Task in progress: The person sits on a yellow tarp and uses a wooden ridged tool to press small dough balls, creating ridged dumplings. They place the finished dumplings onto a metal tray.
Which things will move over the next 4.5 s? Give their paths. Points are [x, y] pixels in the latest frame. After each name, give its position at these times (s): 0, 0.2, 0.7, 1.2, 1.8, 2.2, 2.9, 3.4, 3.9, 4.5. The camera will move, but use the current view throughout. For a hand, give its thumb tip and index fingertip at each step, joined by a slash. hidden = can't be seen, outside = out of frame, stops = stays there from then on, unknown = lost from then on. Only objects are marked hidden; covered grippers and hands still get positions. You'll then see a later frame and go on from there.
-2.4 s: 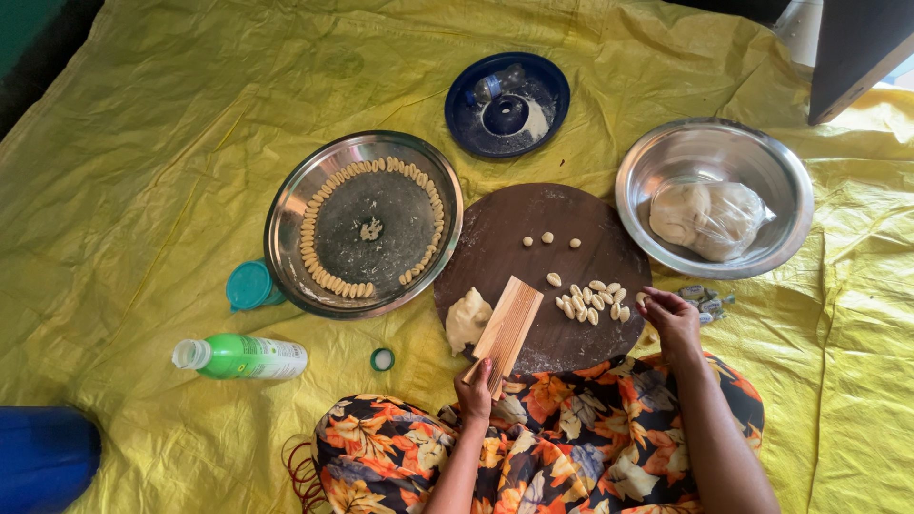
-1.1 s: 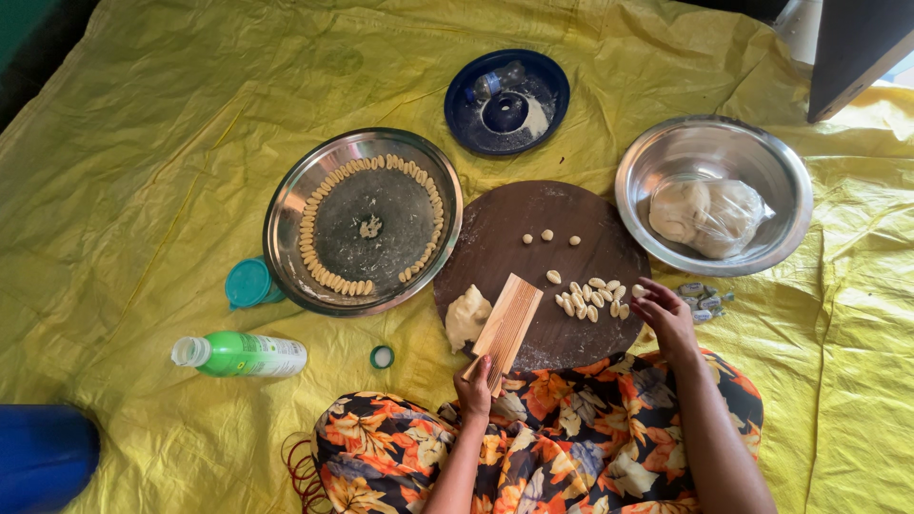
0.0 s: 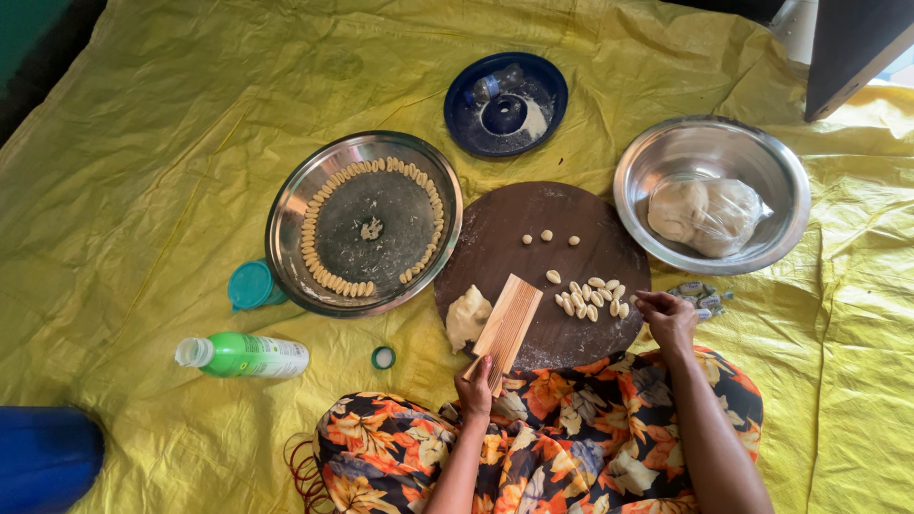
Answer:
small dough ball: [634, 298] [634, 301] [662, 293] [656, 290] [651, 297] [648, 288] [657, 298] [645, 304] [569, 322] [522, 342]
right hand: [641, 301]/[643, 293] [641, 299]/[640, 293] [672, 283]/[658, 272] [670, 289]/[658, 279] [658, 295]/[657, 284] [659, 298]/[661, 276] [656, 299]/[657, 282] [642, 304]/[644, 289] [564, 330]/[566, 313] [520, 341]/[523, 334]

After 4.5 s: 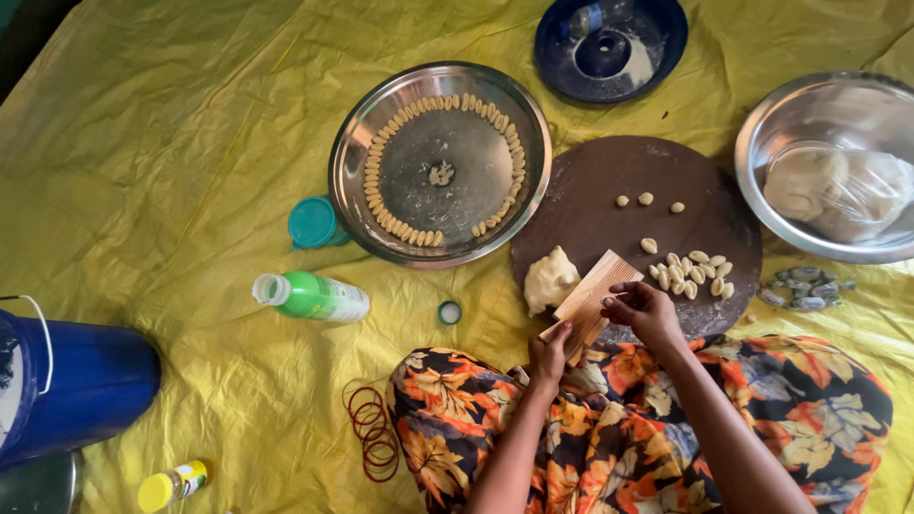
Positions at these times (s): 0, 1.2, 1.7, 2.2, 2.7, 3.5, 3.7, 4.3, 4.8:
small dough ball: [610, 300] [595, 312] [595, 311] [600, 309] [603, 306] [598, 291] stops
right hand: [609, 299]/[610, 291] [586, 315]/[618, 340] [591, 307]/[619, 335] [602, 304]/[622, 329] [603, 299]/[623, 325] [606, 277]/[615, 287] [618, 277]/[618, 284] [637, 275]/[626, 294] [609, 283]/[609, 279]

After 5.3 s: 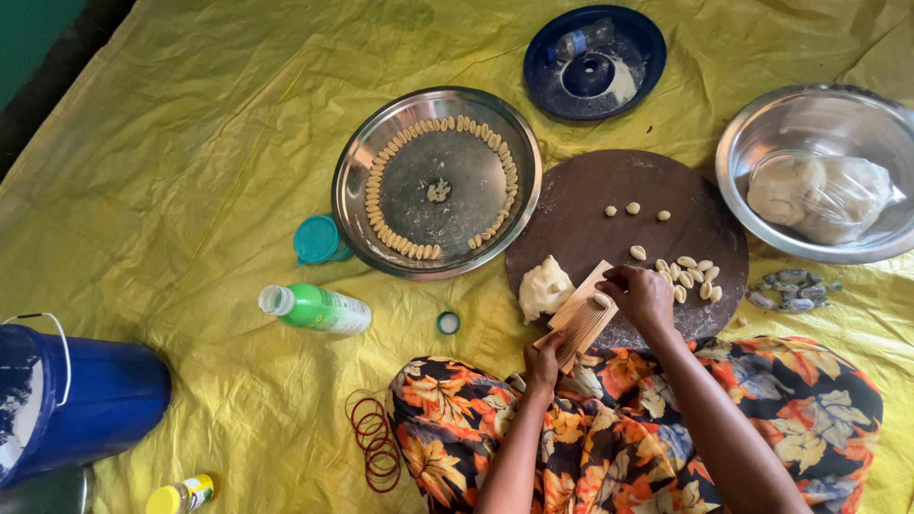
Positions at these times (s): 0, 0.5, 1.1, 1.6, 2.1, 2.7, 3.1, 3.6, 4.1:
small dough ball: [600, 300] [622, 295] [624, 291] [606, 310] [671, 247] [671, 244] stops
small dough ball: [664, 216] [664, 216] [664, 216] [664, 216] [664, 216] [665, 210] [699, 235] [745, 270] [747, 274]
right hand: [602, 285]/[612, 276] [597, 301]/[619, 281] [608, 289]/[619, 274] [594, 313]/[599, 301] [675, 248]/[681, 240] [670, 226]/[665, 207] [674, 222]/[675, 208] [753, 273]/[743, 265] [743, 275]/[733, 267]

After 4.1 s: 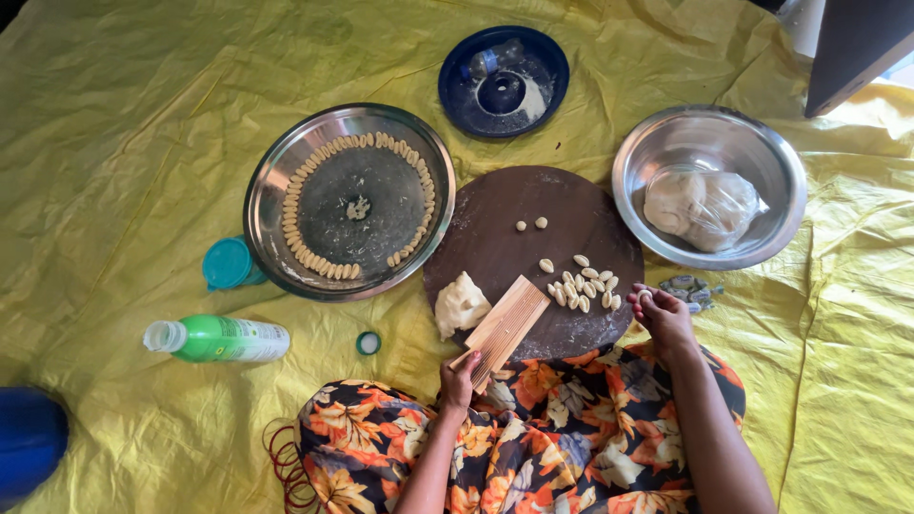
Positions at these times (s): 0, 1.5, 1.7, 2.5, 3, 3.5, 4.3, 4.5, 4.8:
right hand: [643, 294]/[636, 287] [648, 294]/[646, 278] [649, 289]/[644, 278] [647, 292]/[646, 279] [649, 290]/[648, 280] [652, 291]/[651, 281] [654, 294]/[655, 287] stops

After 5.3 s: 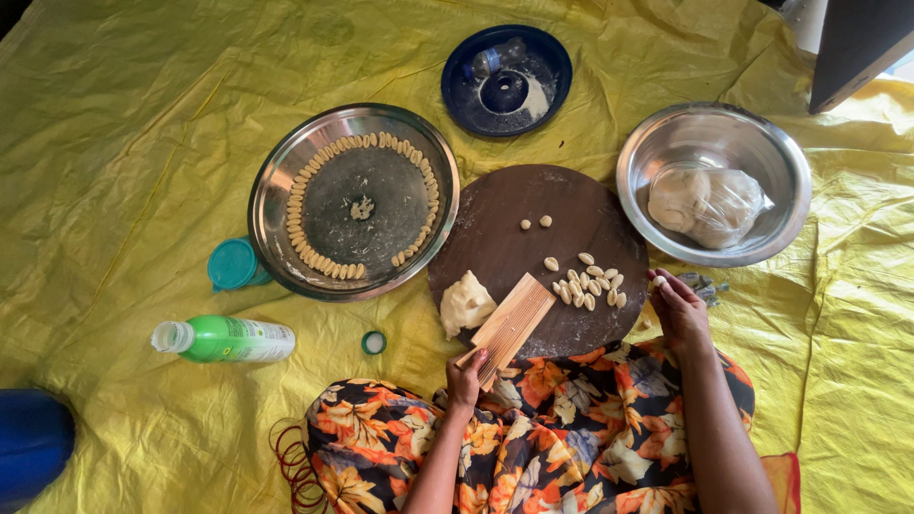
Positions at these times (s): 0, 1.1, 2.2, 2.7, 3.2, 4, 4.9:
wooden ridged board: [510, 326] [509, 326] [510, 326] [509, 327] [509, 327] [511, 332] [518, 342]
right hand: [664, 283]/[661, 271] [654, 289]/[648, 279] [652, 288]/[646, 276] [653, 292]/[642, 281] [657, 284]/[643, 281] [505, 441]/[490, 422] [520, 317]/[504, 302]

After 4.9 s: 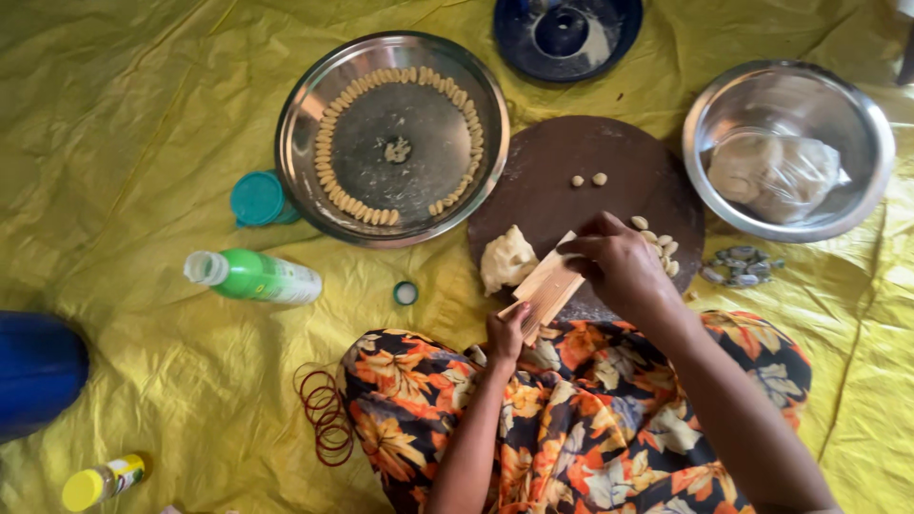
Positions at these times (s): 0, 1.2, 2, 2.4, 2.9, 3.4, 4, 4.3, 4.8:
small dough ball: hidden [556, 279] [557, 276] [561, 274] [563, 270] [570, 266] [603, 245] stops
right hand: [574, 263]/[557, 246] [549, 289]/[582, 307] [556, 276]/[583, 298] [564, 271]/[585, 295] [567, 266]/[588, 284] [581, 254]/[585, 256] [586, 246]/[606, 242] [616, 204]/[624, 195] [603, 195]/[591, 186]

